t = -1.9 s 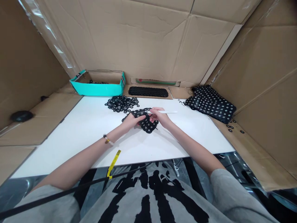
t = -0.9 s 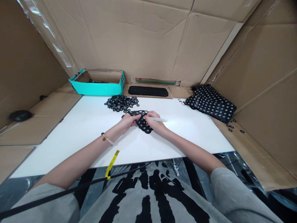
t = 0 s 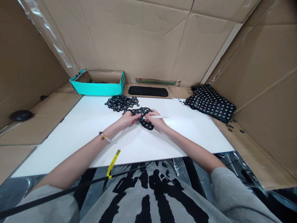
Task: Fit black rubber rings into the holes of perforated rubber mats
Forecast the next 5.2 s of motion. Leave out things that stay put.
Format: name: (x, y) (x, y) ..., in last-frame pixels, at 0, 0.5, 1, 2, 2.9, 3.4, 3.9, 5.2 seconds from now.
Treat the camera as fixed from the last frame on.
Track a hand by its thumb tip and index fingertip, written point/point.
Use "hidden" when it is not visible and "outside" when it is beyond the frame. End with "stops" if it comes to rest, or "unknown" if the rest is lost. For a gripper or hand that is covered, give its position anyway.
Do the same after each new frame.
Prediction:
black perforated rubber mat: (142, 118) (142, 118) (142, 116) (139, 109) stops
left hand: (143, 115)/(136, 120) (144, 116)/(136, 121) (144, 117)/(137, 120) (141, 109)/(139, 111) (141, 111)/(138, 117) (142, 113)/(139, 116) (144, 114)/(141, 118) (142, 113)/(139, 117)
right hand: (145, 115)/(146, 120) (145, 116)/(147, 121) (145, 116)/(147, 122) (149, 109)/(150, 110) (149, 109)/(148, 116) (147, 113)/(148, 119) (147, 112)/(149, 118) (148, 111)/(149, 117)

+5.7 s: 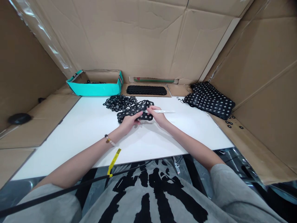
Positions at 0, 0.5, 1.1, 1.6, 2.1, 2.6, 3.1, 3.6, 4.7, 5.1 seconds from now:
black perforated rubber mat: (137, 110) (138, 111) (137, 110) (137, 111) (137, 112) (135, 110) (135, 112) (135, 113) (130, 116) (130, 114)
white pen-shaped tool: (161, 111) (160, 114) (159, 115) (161, 113) (158, 115) (162, 109) (161, 112) (157, 116) stops
left hand: (142, 112)/(141, 115) (142, 113)/(139, 117) (141, 113)/(139, 117) (142, 113)/(140, 117) (142, 115)/(136, 122) (141, 113)/(140, 116) (142, 113)/(141, 114) (142, 115)/(141, 115) (142, 116)/(138, 121) (142, 114)/(137, 120)
right hand: (147, 108)/(150, 114) (147, 110)/(150, 116) (146, 111)/(149, 116) (146, 111)/(149, 116) (145, 114)/(150, 118) (148, 108)/(151, 113) (147, 109)/(151, 114) (145, 113)/(148, 119) stops

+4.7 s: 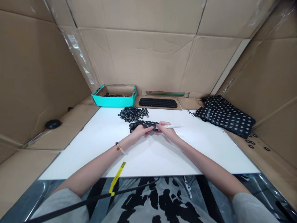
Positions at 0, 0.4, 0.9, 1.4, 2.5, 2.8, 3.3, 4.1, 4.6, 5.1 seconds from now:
left hand: (153, 127)/(149, 132) (153, 125)/(149, 131) (153, 125)/(149, 129) (154, 123)/(156, 125) (155, 125)/(154, 126) (155, 125)/(154, 126) (155, 125)/(155, 125) (153, 122)/(154, 123) (154, 126)/(153, 129) (154, 127)/(151, 131)
right hand: (156, 124)/(159, 129) (156, 124)/(159, 129) (157, 122)/(161, 127) (160, 119)/(165, 124) (158, 122)/(161, 127) (158, 121)/(162, 127) (158, 123)/(160, 128) (156, 121)/(160, 126) (157, 122)/(162, 126) (157, 124)/(159, 131)

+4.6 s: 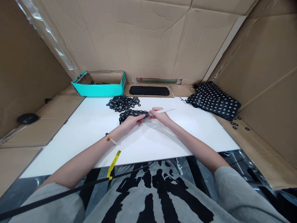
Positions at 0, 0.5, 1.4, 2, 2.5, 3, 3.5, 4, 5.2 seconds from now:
black perforated rubber mat: (133, 115) (132, 115) (135, 114) (143, 112) (142, 119) (151, 126) (154, 129) (133, 120) (126, 128)
white pen-shaped tool: (163, 111) (160, 116) (151, 114) stops
left hand: (145, 116)/(144, 119) (145, 117)/(143, 121) (148, 117)/(144, 123) (135, 106)/(136, 108) (124, 97)/(129, 100) (143, 127)/(148, 119) (150, 134)/(153, 124) (121, 123)/(123, 122) (120, 98)/(123, 99)
right hand: (148, 112)/(153, 115) (148, 114)/(151, 120) (147, 110)/(146, 117) (156, 105)/(152, 106) (157, 107)/(153, 109) (161, 107)/(160, 109) (163, 106)/(165, 112) (158, 106)/(156, 110) (146, 118)/(151, 122)

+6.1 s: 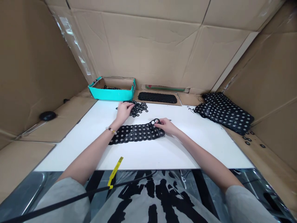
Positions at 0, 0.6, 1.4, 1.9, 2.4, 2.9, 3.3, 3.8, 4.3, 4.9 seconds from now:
black perforated rubber mat: (135, 133) (136, 133) (137, 132) (136, 133) (136, 134) (139, 132) (140, 134) (141, 134) (140, 132) (146, 134)
small black rubber ring: (134, 105) (150, 122) hidden hidden hidden hidden hidden hidden hidden hidden
small black rubber ring: hidden hidden (130, 106) (150, 124) (151, 125) hidden hidden hidden hidden hidden
small black rubber ring: hidden hidden hidden hidden hidden (129, 105) (151, 124) (149, 125) hidden hidden
small black rubber ring: hidden hidden hidden hidden hidden hidden hidden hidden (129, 104) (150, 124)
left hand: (135, 106)/(137, 107) (153, 127)/(151, 123) (130, 106)/(130, 105) (151, 127)/(149, 124) (150, 125)/(149, 126) (130, 105)/(130, 106) (151, 127)/(150, 124) (148, 125)/(147, 126) (129, 104)/(129, 103) (151, 125)/(149, 123)

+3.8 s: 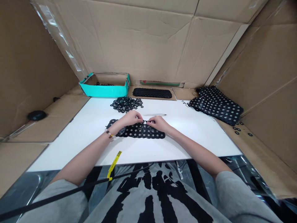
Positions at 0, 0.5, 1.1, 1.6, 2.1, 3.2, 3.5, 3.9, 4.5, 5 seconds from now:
black perforated rubber mat: (136, 130) (135, 128) (142, 130) (141, 127) (140, 128) (142, 128) (142, 128) (143, 128) (142, 128) (148, 132)
small black rubber ring: hidden (123, 101) (145, 120) (144, 118) hidden hidden hidden hidden hidden hidden
small black rubber ring: hidden hidden hidden hidden hidden hidden hidden hidden (130, 103) (147, 122)
left hand: (143, 121)/(142, 122) (123, 100)/(124, 100) (146, 121)/(145, 119) (142, 114)/(141, 116) (134, 105)/(134, 106) unknown

